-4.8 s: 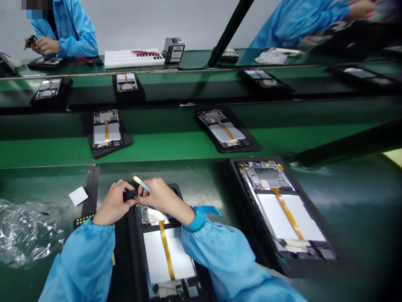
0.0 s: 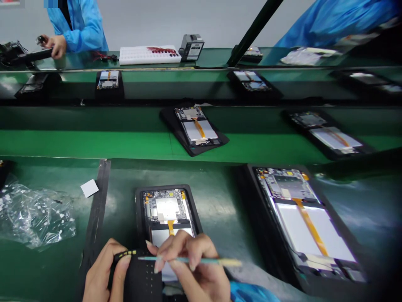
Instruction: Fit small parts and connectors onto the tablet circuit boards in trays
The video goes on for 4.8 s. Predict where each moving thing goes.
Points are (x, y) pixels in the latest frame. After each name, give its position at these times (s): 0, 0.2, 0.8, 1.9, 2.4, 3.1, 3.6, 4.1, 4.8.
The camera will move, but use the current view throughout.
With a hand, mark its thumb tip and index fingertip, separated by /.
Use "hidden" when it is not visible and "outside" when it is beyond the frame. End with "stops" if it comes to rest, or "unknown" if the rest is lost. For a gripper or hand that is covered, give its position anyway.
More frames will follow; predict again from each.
light blue tweezers with cream end: (188, 261) (190, 198) (170, 186) (174, 185) (177, 184) (213, 236) (200, 251) (186, 267) (188, 190)
black sheet of small yellow pads: (139, 275) (124, 254) (109, 226) stops
small white square sheet: (90, 188) (90, 188) (90, 188) (90, 188) (90, 188) (127, 218) (144, 244) (146, 239) (102, 187)
left hand: (127, 254)/(131, 263) (113, 227)/(113, 223) (151, 227)/(151, 207) (152, 227)/(150, 209) (140, 220)/(140, 199) (121, 214)/(123, 214) (140, 244)/(149, 237) (139, 237)/(143, 228) (162, 225)/(162, 206)
right hand: (179, 259)/(194, 270) (178, 200)/(186, 203) (162, 187)/(166, 187) (166, 185)/(171, 183) (171, 182)/(177, 180) (176, 234)/(192, 234) unknown

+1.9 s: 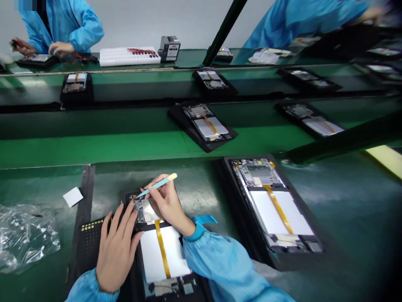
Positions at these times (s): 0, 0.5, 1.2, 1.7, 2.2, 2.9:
light blue tweezers with cream end: (157, 185) (160, 184) (182, 235) (171, 252) (159, 270) (170, 188)
small white square sheet: (73, 197) (73, 197) (110, 225) (123, 251) (127, 245) (85, 195)
left hand: (139, 230)/(137, 211) (125, 225)/(123, 203) (103, 222)/(105, 221) (119, 252)/(129, 243) (120, 244)/(126, 234) (149, 226)/(148, 207)
right hand: (149, 186)/(155, 184) (153, 183)/(160, 180) (151, 237)/(162, 236) unknown

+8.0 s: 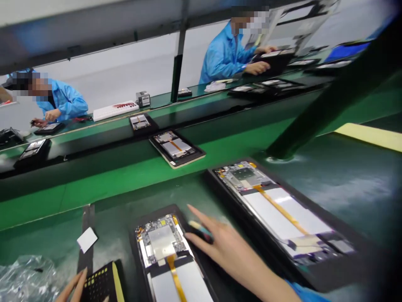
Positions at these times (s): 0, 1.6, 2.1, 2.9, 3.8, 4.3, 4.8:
light blue tweezers with cream end: (200, 228) hidden (144, 271) (163, 200) (154, 225) stops

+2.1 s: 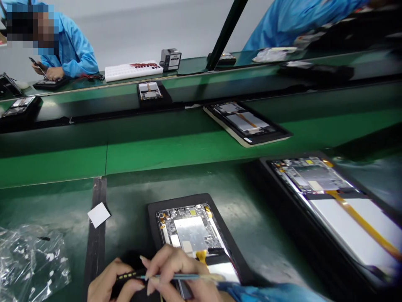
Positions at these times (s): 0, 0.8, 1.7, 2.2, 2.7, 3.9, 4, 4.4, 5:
light blue tweezers with cream end: (182, 277) (210, 189) (187, 216) (184, 214) (182, 216) (177, 210) stops
right hand: (153, 280)/(156, 294) (202, 187)/(194, 193) (177, 214)/(170, 216) (172, 215)/(170, 217) (167, 221)/(166, 217) (169, 217)/(165, 211) (168, 218)/(164, 211) (170, 215)/(165, 209) (166, 217)/(163, 211)

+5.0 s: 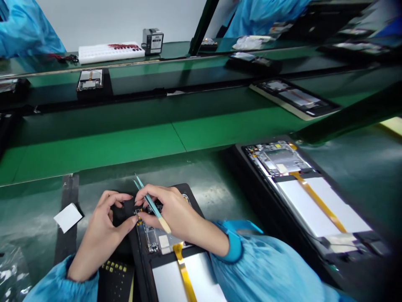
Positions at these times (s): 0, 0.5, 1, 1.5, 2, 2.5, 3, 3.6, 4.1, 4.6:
light blue tweezers with cream end: (152, 204) (150, 205) (170, 185) (168, 195) stops
right hand: (141, 213)/(137, 207) (142, 213)/(136, 208) (160, 179)/(143, 183) (150, 198)/(161, 197) (149, 200)/(166, 193) (148, 201)/(165, 194) (148, 203)/(163, 195) (150, 201)/(166, 195) stops

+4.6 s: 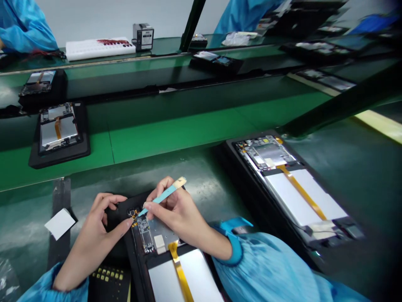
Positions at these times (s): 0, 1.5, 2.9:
light blue tweezers with cream end: (161, 197) (165, 193) outside
small white square sheet: (60, 224) (60, 224) (109, 258)
left hand: (128, 215)/(127, 202) (94, 216)/(89, 198) (88, 269)/(91, 262)
right hand: (143, 204)/(160, 198) (152, 192)/(160, 190) unknown

